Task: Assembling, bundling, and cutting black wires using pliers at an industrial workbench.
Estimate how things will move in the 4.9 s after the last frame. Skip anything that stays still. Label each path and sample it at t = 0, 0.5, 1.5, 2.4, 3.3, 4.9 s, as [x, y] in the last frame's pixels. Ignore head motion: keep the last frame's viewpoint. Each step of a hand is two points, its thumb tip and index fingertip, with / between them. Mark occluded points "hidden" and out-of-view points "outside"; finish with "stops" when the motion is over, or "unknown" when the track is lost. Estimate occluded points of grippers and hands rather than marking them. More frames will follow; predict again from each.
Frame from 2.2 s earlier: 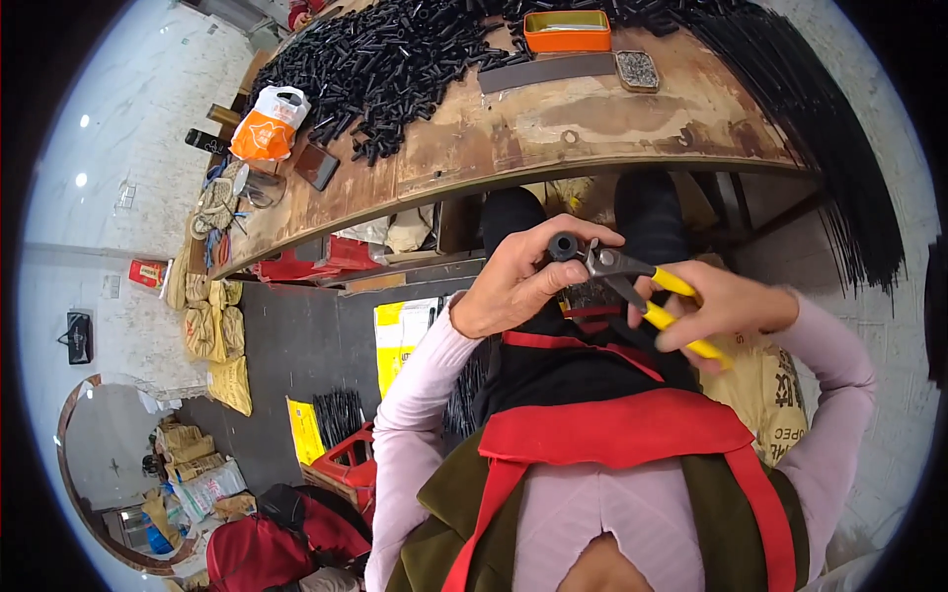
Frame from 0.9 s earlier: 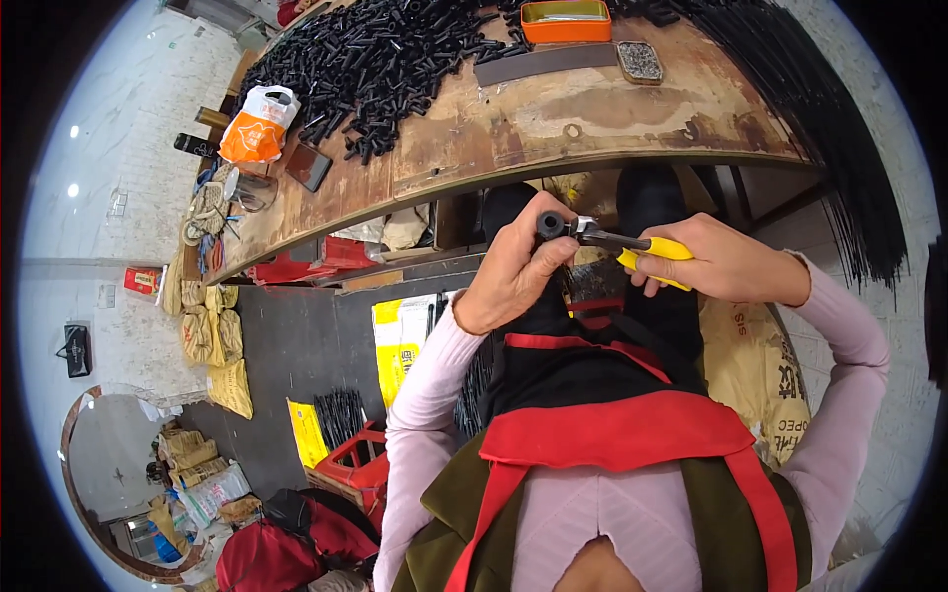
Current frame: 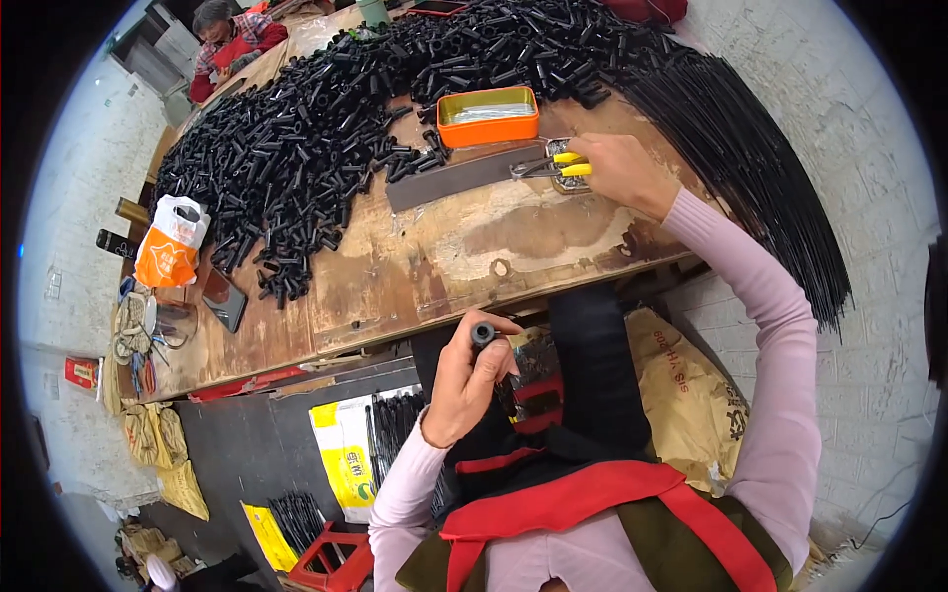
yellow-handled pliers: [558, 166] [603, 125] [623, 402] [595, 427] [603, 488] [682, 209]
black wire bundle with plastic cap: [486, 342] [514, 397] [532, 436] [483, 417] [511, 440] hidden
left hand: [500, 339]/[511, 332] [537, 403]/[546, 376] [529, 449]/[556, 370] [475, 427]/[521, 357] [503, 456]/[537, 428] [420, 430]/[410, 417]
right hand: [590, 163]/[577, 153] [580, 134]/[575, 141] [563, 412]/[556, 406] [591, 422]/[595, 416] [602, 478]/[600, 480] [674, 203]/[679, 201]

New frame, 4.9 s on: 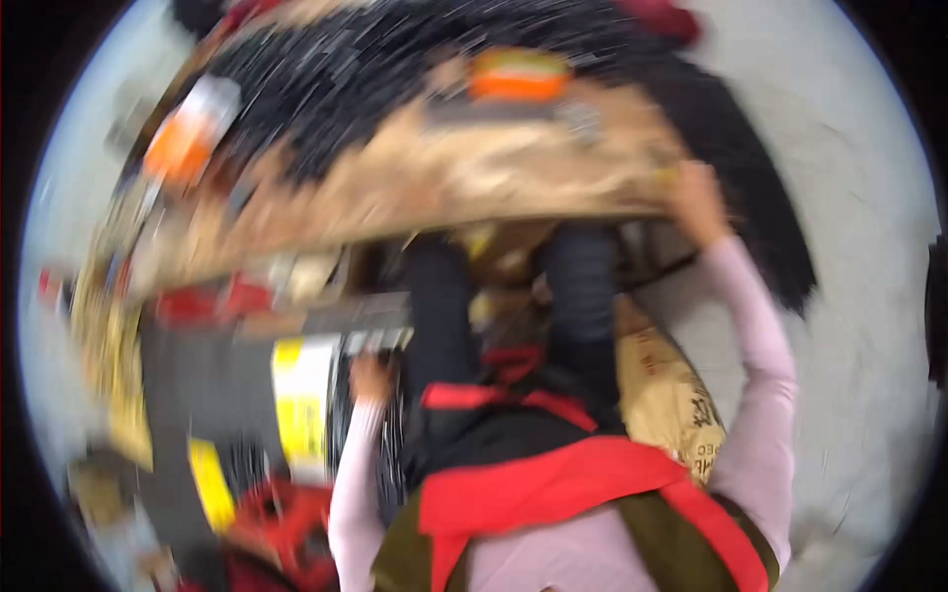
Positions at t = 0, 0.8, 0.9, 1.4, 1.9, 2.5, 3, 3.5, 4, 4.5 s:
bunch of long black wires: hidden hidden hidden hidden [755, 85] [780, 86] [674, 17] [464, 72] [554, 174] [533, 185]
left hand: [384, 365]/[375, 350] [498, 299]/[514, 288] [514, 308]/[530, 298] [514, 339]/[523, 330] [498, 345]/[508, 335] [522, 344]/[531, 335] [601, 125]/[606, 111] [464, 173]/[502, 184] [523, 206]/[578, 201] [538, 197]/[563, 163]
right hand: [663, 176]/[667, 176] [732, 183]/[737, 180] [736, 179]/[738, 178] [737, 156]/[746, 155] [741, 99]/[753, 111] [767, 77]/[778, 95] outside outside outside [498, 78]/[545, 85]

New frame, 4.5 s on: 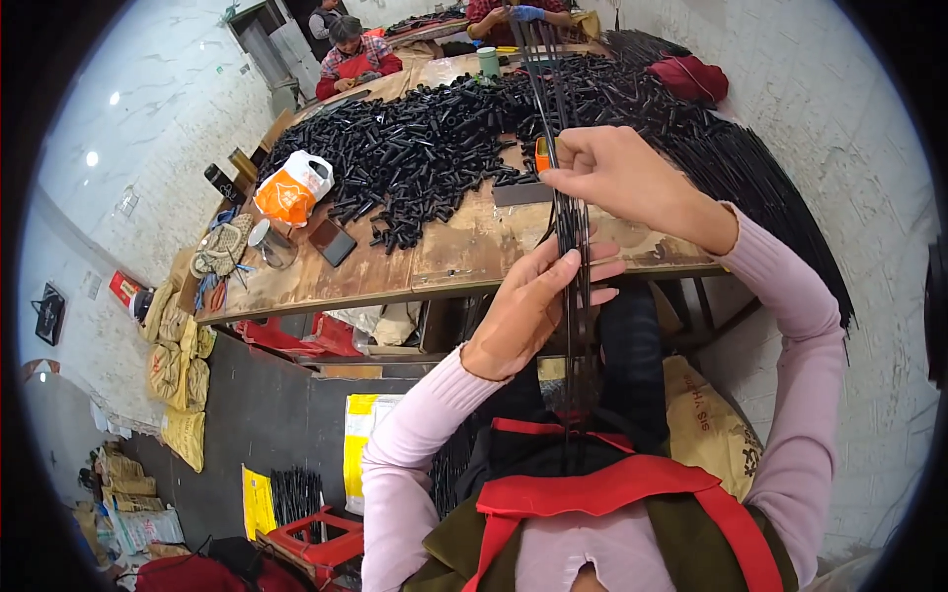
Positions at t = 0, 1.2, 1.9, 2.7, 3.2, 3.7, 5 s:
bunch of long black wires: [572, 244] [566, 219] [553, 199] [552, 222] [558, 197] [552, 190] [554, 215]
left hand: [572, 250]/[594, 229] [563, 215]/[590, 212] [531, 213]/[571, 208] [545, 224]/[551, 214] [570, 238]/[575, 214] [562, 227]/[566, 199] [558, 204]/[563, 190]
right hand: [544, 175]/[575, 176] [560, 91]/[529, 116] [547, 221]/[539, 217] [548, 276]/[541, 267] [566, 150]/[567, 150] [571, 140]/[569, 136] [596, 210]/[572, 182]

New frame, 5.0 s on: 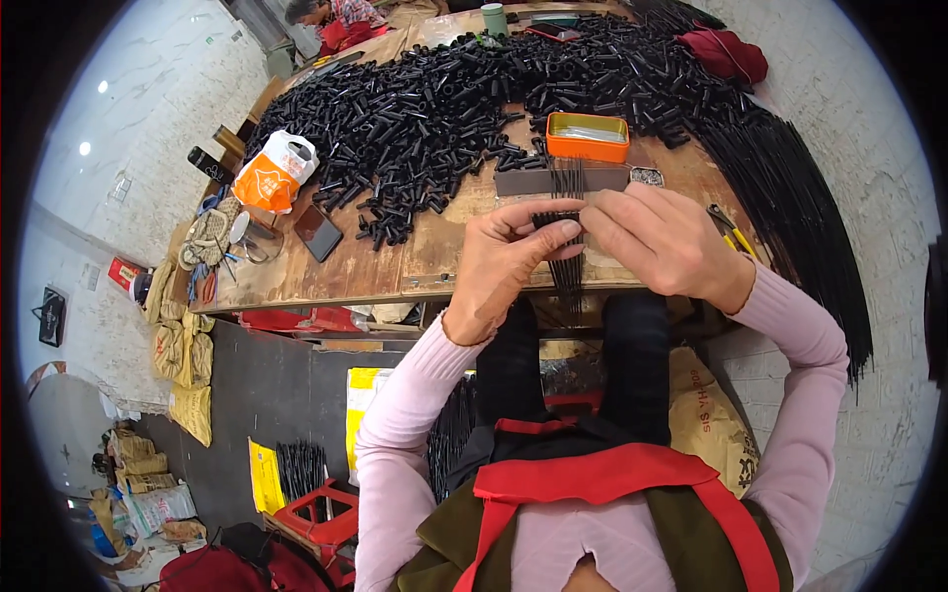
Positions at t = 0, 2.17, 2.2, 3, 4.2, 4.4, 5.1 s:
thin silver metal pin: [581, 216] [620, 333] [609, 336] [585, 348] [621, 318] [613, 310] [633, 314]
left hand: [569, 225]/[577, 204] [566, 301]/[595, 242] [560, 298]/[593, 242] [554, 295]/[592, 242] [567, 310]/[595, 241] [561, 288]/[596, 240] [566, 293]/[598, 240]
right hand: [617, 239]/[591, 208] [591, 136]/[591, 132] [593, 135]/[592, 133] [597, 176]/[586, 167] [599, 168]/[597, 163] [594, 164]/[589, 158] [595, 163]/[590, 158]

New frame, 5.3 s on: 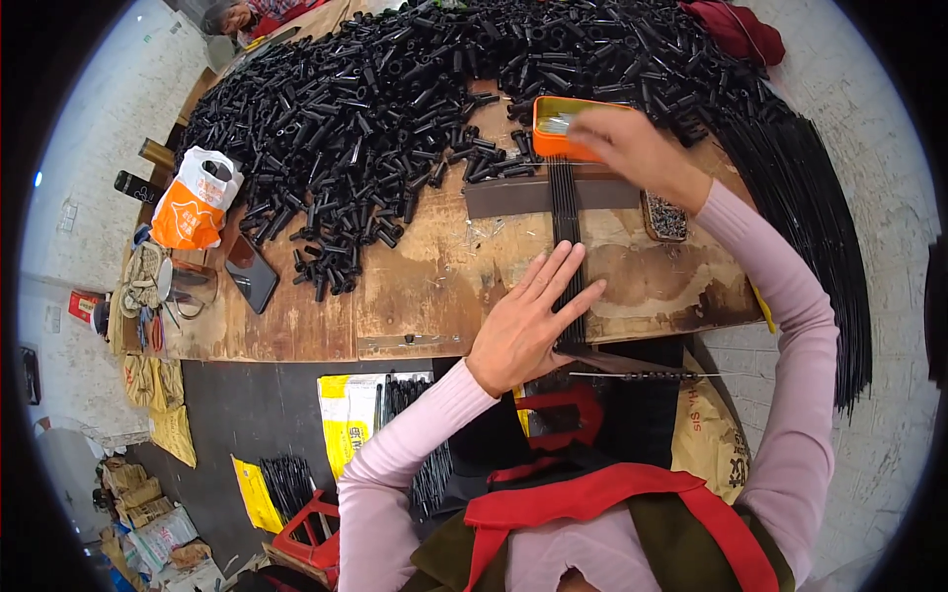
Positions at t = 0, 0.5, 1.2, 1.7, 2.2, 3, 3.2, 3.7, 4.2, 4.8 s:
bunch of long black wires: [569, 274] [561, 337] [561, 339] [561, 343] [561, 342] [560, 339] [565, 333] [619, 203] [631, 314] [615, 392]
thin silver metal pin: [646, 374] [582, 525] [521, 535] [525, 540] [528, 540] [537, 529] [569, 496] hidden hidden hidden
left hand: [559, 336]/[607, 281] [535, 341]/[593, 296] [537, 340]/[593, 298] [536, 342]/[591, 299] [538, 341]/[591, 299] [536, 342]/[592, 298] [525, 346]/[564, 288] [563, 209]/[588, 204] [612, 391]/[613, 392] [610, 404]/[608, 372]
right hand: [583, 141]/[576, 132] [603, 133]/[596, 126] [609, 180]/[609, 173] [612, 184]/[591, 169] [606, 183]/[583, 170] [584, 173]/[576, 160] [602, 209]/[588, 172] [620, 320]/[594, 295] unknown

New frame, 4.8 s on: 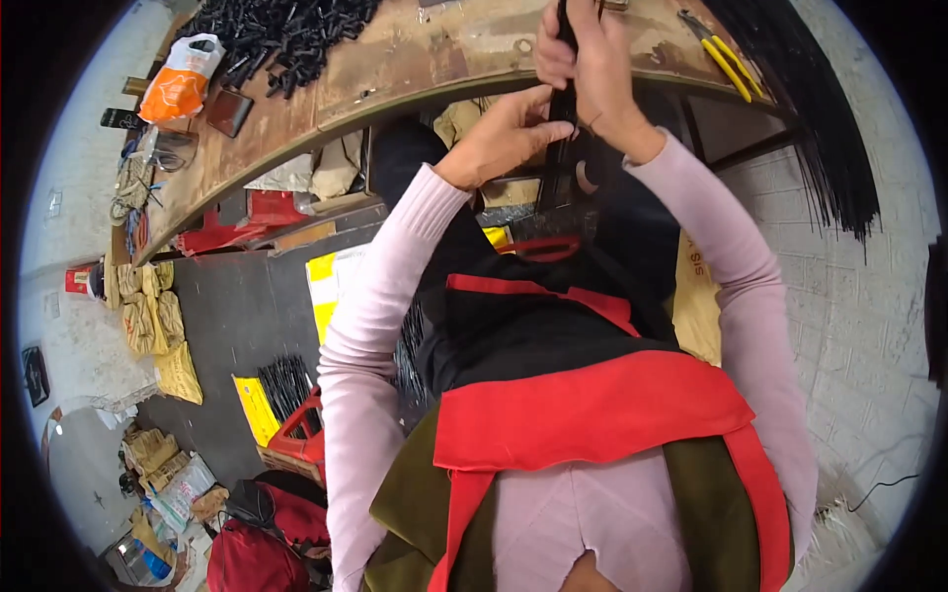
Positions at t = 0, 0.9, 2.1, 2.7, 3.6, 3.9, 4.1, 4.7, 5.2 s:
bunch of long black wires: [563, 89] [517, 119] hidden [568, 219] [551, 307] [554, 306] [552, 311] [555, 312] hidden
black plastic caps: hidden hidden [377, 24] [630, 66] [411, 156] [408, 170] stops
left hand: [572, 132]/[567, 114] [368, 26]/[367, 25] [366, 34]/[378, 20] [690, 125]/[681, 79] [417, 133]/[430, 133] [423, 153]/[439, 146] [431, 152]/[445, 146] [439, 149]/[457, 141] [437, 154]/[439, 151]
right hand: outside/[557, 27] [505, 125]/[495, 124] unknown

